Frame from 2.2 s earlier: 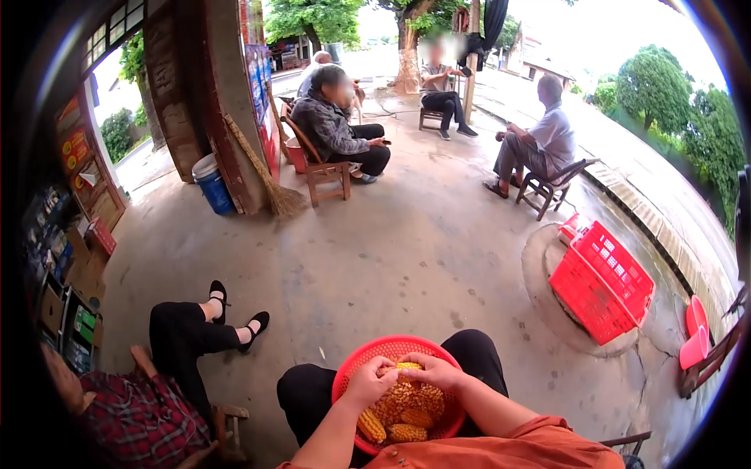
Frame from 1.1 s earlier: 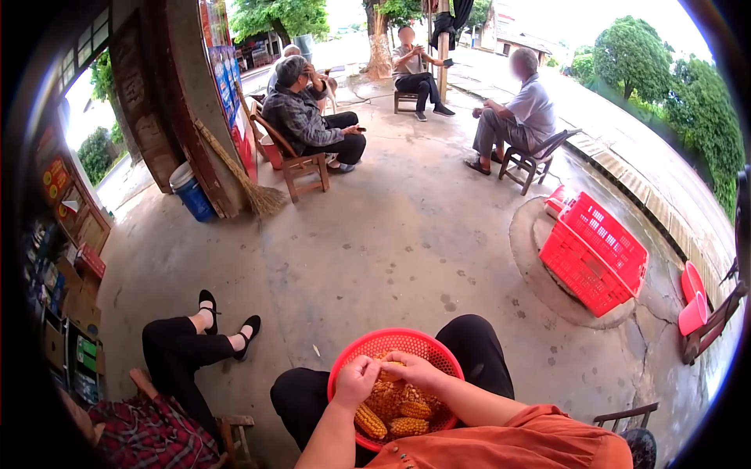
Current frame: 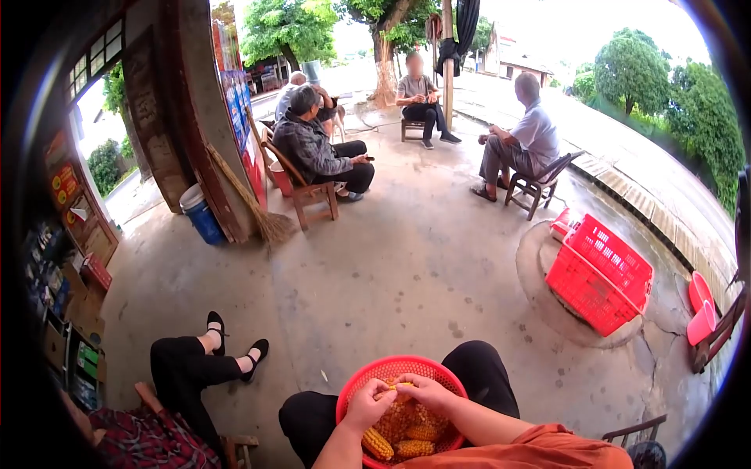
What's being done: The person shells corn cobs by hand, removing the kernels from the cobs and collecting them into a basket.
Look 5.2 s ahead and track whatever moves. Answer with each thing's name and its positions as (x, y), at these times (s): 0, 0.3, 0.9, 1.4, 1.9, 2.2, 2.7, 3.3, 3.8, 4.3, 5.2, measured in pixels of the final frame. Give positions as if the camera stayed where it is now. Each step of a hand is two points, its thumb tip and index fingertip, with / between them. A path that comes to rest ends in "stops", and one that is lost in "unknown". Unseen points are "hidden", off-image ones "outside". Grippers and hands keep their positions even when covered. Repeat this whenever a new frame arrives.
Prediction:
left hand: (395, 392)/(389, 391) (391, 391)/(388, 391) (381, 384)/(384, 387) (387, 387)/(388, 388) (383, 386)/(383, 388) (377, 378)/(381, 380) (394, 392)/(390, 388) (392, 390)/(391, 389) (390, 387)/(387, 383) (383, 385)/(381, 384) (392, 382)/(392, 376)

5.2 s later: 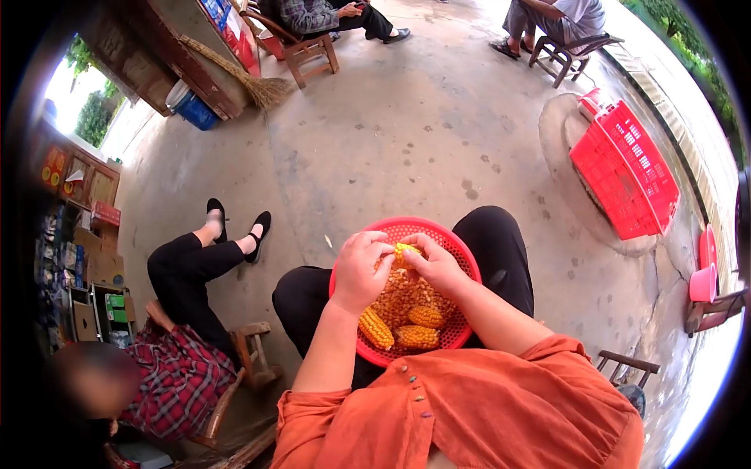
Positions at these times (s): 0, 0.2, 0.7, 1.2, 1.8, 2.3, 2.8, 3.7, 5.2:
left hand: (390, 257)/(389, 250) (386, 254)/(385, 252) (380, 252)/(380, 248) (383, 252)/(381, 251) (379, 245)/(377, 244) (386, 259)/(384, 252) (385, 267)/(384, 256) (396, 277)/(401, 259) (399, 269)/(407, 252)
right hand: (404, 251)/(402, 245) (400, 256)/(399, 245) (401, 255)/(397, 248) (403, 252)/(398, 252) (399, 256)/(394, 246) (398, 263)/(394, 249) (396, 271)/(393, 251) (400, 277)/(396, 255) (408, 264)/(403, 255)

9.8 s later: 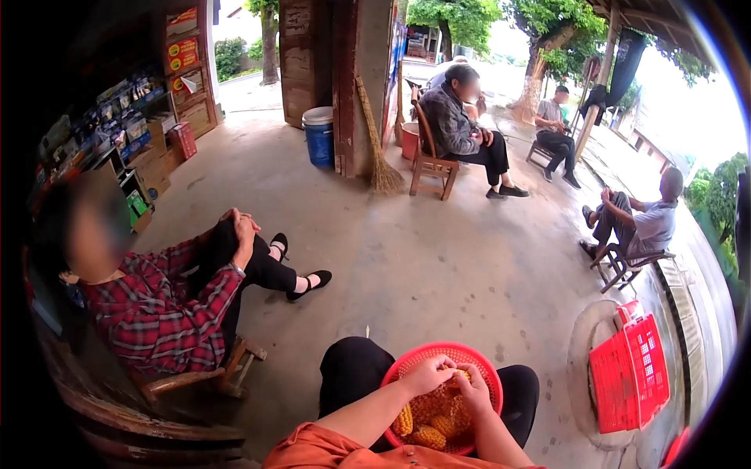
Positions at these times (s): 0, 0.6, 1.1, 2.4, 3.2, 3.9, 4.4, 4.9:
partly shelled yellow corn cob: (459, 376) (457, 375) (454, 376) (450, 379) (454, 377) (455, 375) (457, 376) (467, 358)
left hand: (452, 370)/(454, 370) (457, 374)/(457, 370) (452, 376)/(452, 371) (443, 380)/(448, 371) (448, 372)/(453, 369) (450, 370)/(448, 365) (447, 368)/(445, 369) (299, 240)/(316, 237)
right hand: (458, 374)/(456, 368) (461, 374)/(458, 368) (455, 375)/(454, 368) (452, 378)/(452, 368) (455, 377)/(457, 367) (459, 371)/(453, 368) (462, 374)/(462, 368) (471, 350)/(466, 349)

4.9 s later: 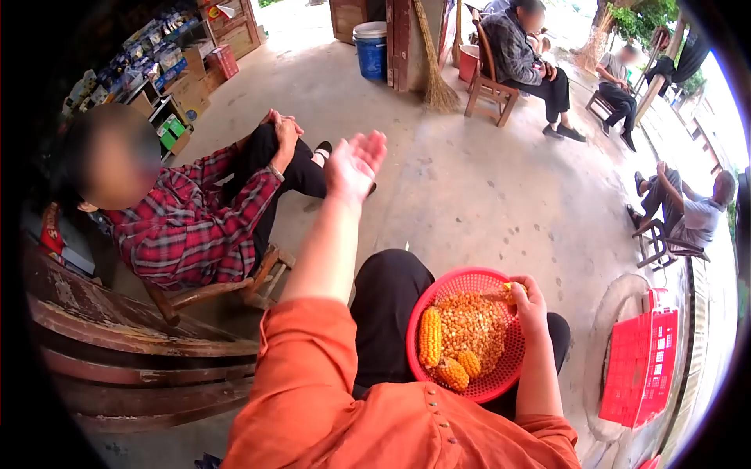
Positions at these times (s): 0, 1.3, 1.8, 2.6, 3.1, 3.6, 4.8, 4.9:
partly shelled yellow corn cob: (509, 293) (497, 314) (494, 314) (495, 322) (493, 322) (491, 316) (507, 312) (507, 311)
left hand: (345, 137)/(365, 135) (496, 321)/(495, 310) (494, 322)/(494, 310) (488, 324)/(488, 321) (487, 322)/(488, 319) (491, 317)/(488, 314) (501, 304)/(503, 304) (500, 306)/(504, 304)
right hand: (515, 285)/(510, 283) (511, 315)/(503, 312) (510, 313)/(503, 308) (506, 312)/(500, 309) (506, 312)/(496, 310) (502, 312)/(492, 312) (514, 311)/(511, 305) (513, 311)/(510, 304)

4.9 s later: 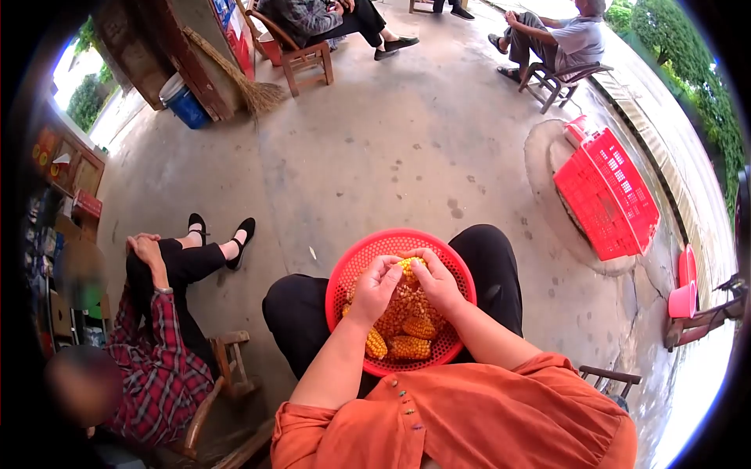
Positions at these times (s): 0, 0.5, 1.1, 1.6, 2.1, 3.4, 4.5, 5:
partly shelled yellow corn cob: (408, 267) (404, 270) (405, 272) (402, 270) (389, 261) (386, 263) stops
left hand: (397, 268)/(401, 262) (396, 274)/(399, 263) (391, 268)/(399, 266) (383, 268)/(392, 263) (380, 258)/(388, 240) (386, 264)/(387, 249) (379, 260)/(386, 254) (380, 260)/(383, 255)
right hand: (413, 263)/(408, 257) (410, 265)/(403, 260) (407, 267)/(402, 261) (408, 264)/(404, 258) (396, 245)/(388, 239) (402, 255)/(402, 252) (402, 256)/(401, 256) (394, 264)/(395, 261)

